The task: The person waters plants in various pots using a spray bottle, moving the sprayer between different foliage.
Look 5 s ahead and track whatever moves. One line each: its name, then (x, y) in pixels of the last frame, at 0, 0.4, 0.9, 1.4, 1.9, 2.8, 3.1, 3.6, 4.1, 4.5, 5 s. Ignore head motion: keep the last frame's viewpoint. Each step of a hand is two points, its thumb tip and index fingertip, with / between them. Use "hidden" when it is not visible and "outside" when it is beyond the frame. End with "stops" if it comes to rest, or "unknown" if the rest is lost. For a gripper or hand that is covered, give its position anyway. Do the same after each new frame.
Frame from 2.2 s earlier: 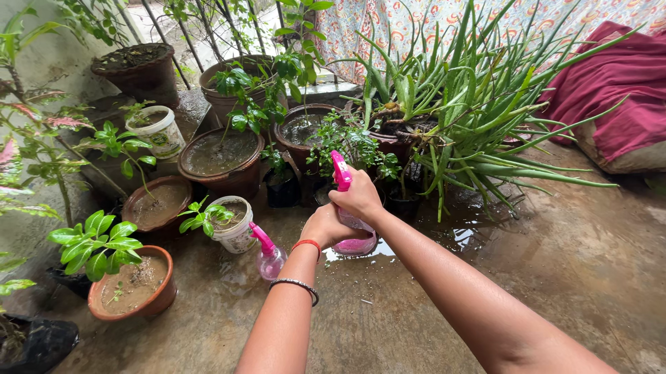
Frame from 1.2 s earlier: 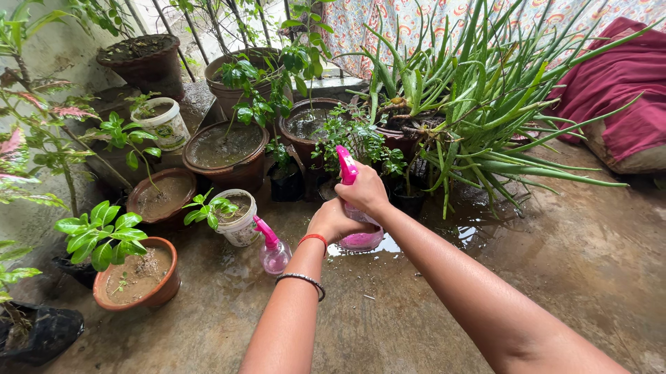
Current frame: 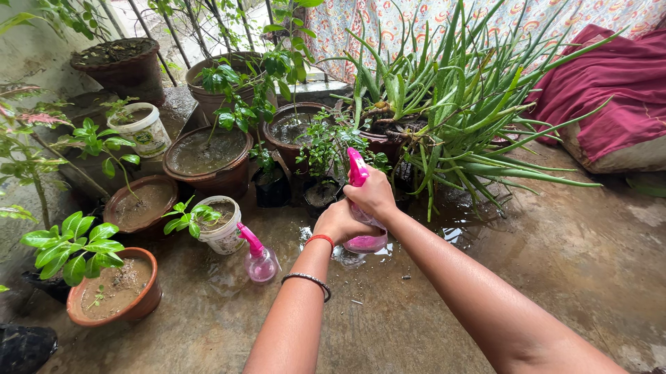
pink spray bottle: (363, 205) (352, 202) (348, 201) (345, 202) (331, 203) (288, 203) (278, 210) (253, 234) (236, 254) (239, 252) (248, 259)
left hand: (381, 235)/(365, 209) (369, 232)/(354, 207) (368, 232)/(349, 200) (363, 233)/(347, 204) (351, 230)/(337, 200) (311, 230)/(296, 200) (301, 235)/(284, 205) (276, 256)/(260, 227) (263, 272)/(257, 248) (265, 271)/(258, 246) (276, 271)/(270, 251)
right hand: (348, 185)/(353, 177) (336, 184)/(341, 175) (333, 183)/(336, 174) (331, 183)/(334, 175) (316, 183)/(318, 174) (271, 187)/(272, 175) (259, 194)/(258, 182) (229, 224)/(232, 209) (210, 247)/(213, 231) (215, 246)/(217, 231) (224, 251)/(230, 242)

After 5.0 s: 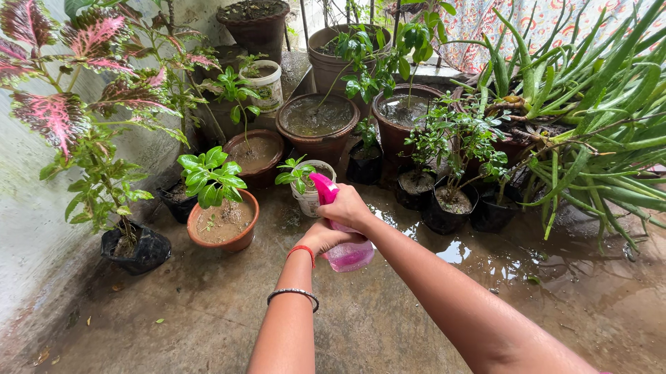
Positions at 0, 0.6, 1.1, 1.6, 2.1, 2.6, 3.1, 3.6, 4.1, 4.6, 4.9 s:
pink spray bottle: (340, 223) (337, 210) (312, 190) (289, 222) (285, 213) (247, 175) (197, 125) (161, 97) (118, 134) (114, 188) (148, 222)
left hand: (367, 242)/(361, 222) (359, 234)/(353, 215) (336, 218)/(326, 192) (311, 246)/(304, 218) (311, 236)/(304, 209) (276, 207)/(265, 171) (233, 182)/(220, 109) (208, 160)/(141, 79) (166, 179)/(117, 115) (151, 218)/(136, 183) (182, 250)/(173, 223)
right hand: (321, 210)/(327, 204) (319, 196)/(322, 188) (292, 175)/(291, 162) (266, 214)/(266, 203) (262, 203)/(260, 192) (218, 158)/(214, 139) (154, 99)/(155, 75) (108, 60)/(110, 46) (69, 107)/(70, 89) (65, 198)/(63, 155) (111, 228)/(106, 197)

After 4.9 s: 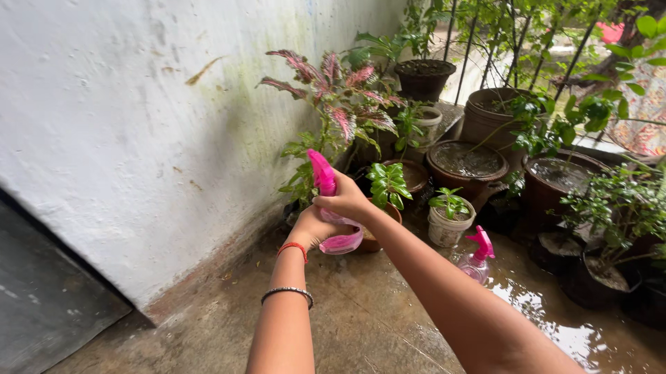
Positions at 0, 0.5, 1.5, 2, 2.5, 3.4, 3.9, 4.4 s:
pink spray bottle: (334, 205) (344, 214) (354, 208) (344, 210) (337, 210) (373, 162) (383, 152) (384, 149)
left hand: (352, 232)/(343, 211) (363, 238)/(356, 224) (371, 235)/(365, 220) (361, 238)/(358, 221) (354, 238)/(351, 220) (392, 193)/(381, 164) (402, 185)/(390, 157) (402, 182)/(389, 150)
right hand: (316, 201)/(315, 180) (328, 207)/(329, 193) (337, 201)/(337, 185) (327, 205)/(329, 182) (320, 204)/(322, 177) (356, 151)/(359, 131) (365, 140)/(370, 121) (369, 138)/(375, 124)

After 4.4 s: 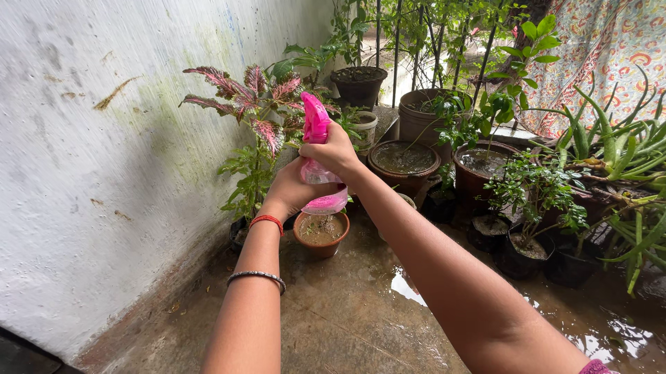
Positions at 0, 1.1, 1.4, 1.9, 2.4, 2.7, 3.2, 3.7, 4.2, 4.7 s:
pink spray bottle: (319, 159) (299, 182) (292, 198) (285, 228) (286, 227) (296, 217) (317, 209) (344, 223) (360, 237) (372, 216)
left hand: (339, 189)/(325, 160) (318, 214)/(310, 180) (310, 229)/(299, 200) (303, 252)/(300, 235) (303, 250)/(298, 229) (316, 240)/(309, 220) (336, 233)/(328, 214) (361, 245)/(341, 228) (379, 257)/(362, 243) (385, 240)/(376, 220)
right hand: (304, 151)/(309, 136) (280, 178)/(281, 158) (274, 194)/(272, 174) (267, 222)/(264, 207) (269, 221)/(270, 206) (280, 210)/(280, 193) (301, 202)/(303, 186) (329, 215)/(330, 201) (347, 228)/(348, 216) (361, 207)/(362, 192)

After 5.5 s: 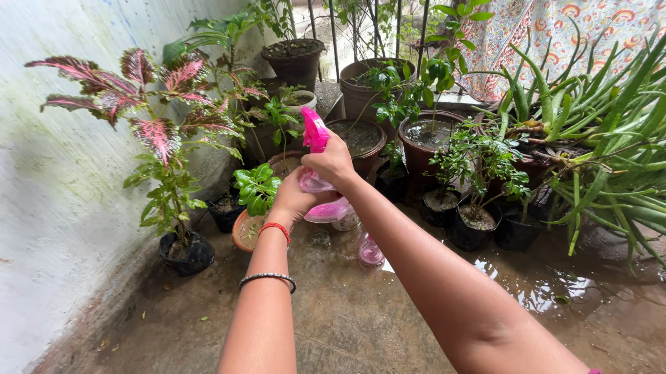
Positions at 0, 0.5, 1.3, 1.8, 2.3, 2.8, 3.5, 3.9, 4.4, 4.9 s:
pink spray bottle: (321, 169) (281, 151) (248, 137) (325, 124) (412, 116) (469, 125) (480, 148) (472, 150) (466, 147) (448, 149)
left hand: (336, 196)/(322, 170) (304, 185)/(292, 153) (278, 175)/(247, 135) (352, 161)/(330, 122) (439, 157)/(413, 109) (492, 163)/(469, 120) (497, 183)/(470, 142) (490, 184)/(463, 149) (483, 181)/(464, 143) (459, 187)/(449, 144)
right hand: (307, 158)/(309, 140) (262, 143)/(259, 117) (225, 129)/(214, 98) (308, 115)/(301, 82) (397, 105)/(399, 76) (453, 113)/(460, 88) (468, 132)/(476, 121) (462, 137)/(469, 134) (454, 133)/(464, 118) (434, 136)/(441, 117)

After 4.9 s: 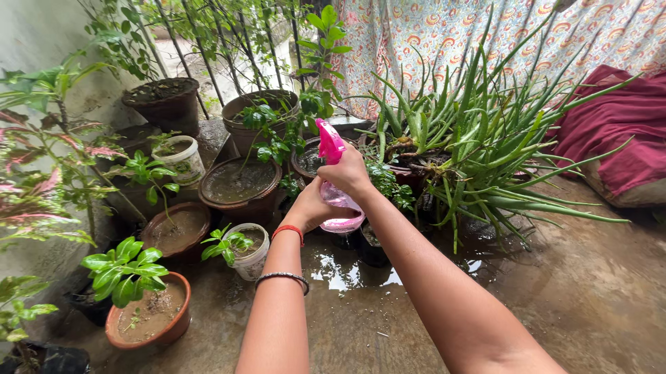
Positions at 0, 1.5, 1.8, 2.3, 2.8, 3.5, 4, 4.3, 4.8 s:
pink spray bottle: (337, 180) (221, 215) (207, 218) (208, 220) (226, 203) (323, 157) (412, 144) (447, 151) (474, 151)
left hand: (354, 217)/(339, 174) (246, 242)/(219, 208) (236, 246)/(208, 208) (235, 247)/(212, 214) (249, 240)/(228, 201) (343, 203)/(322, 151) (432, 188)/(414, 140) (466, 192)/(442, 144) (492, 193)/(458, 143)
right hand: (321, 170)/(325, 149) (197, 212)/(188, 194) (183, 217)/(175, 202) (185, 215)/(180, 202) (208, 198)/(203, 178) (308, 149)/(306, 130) (397, 136)/(399, 123) (431, 140)/(429, 118) (462, 134)/(466, 117)

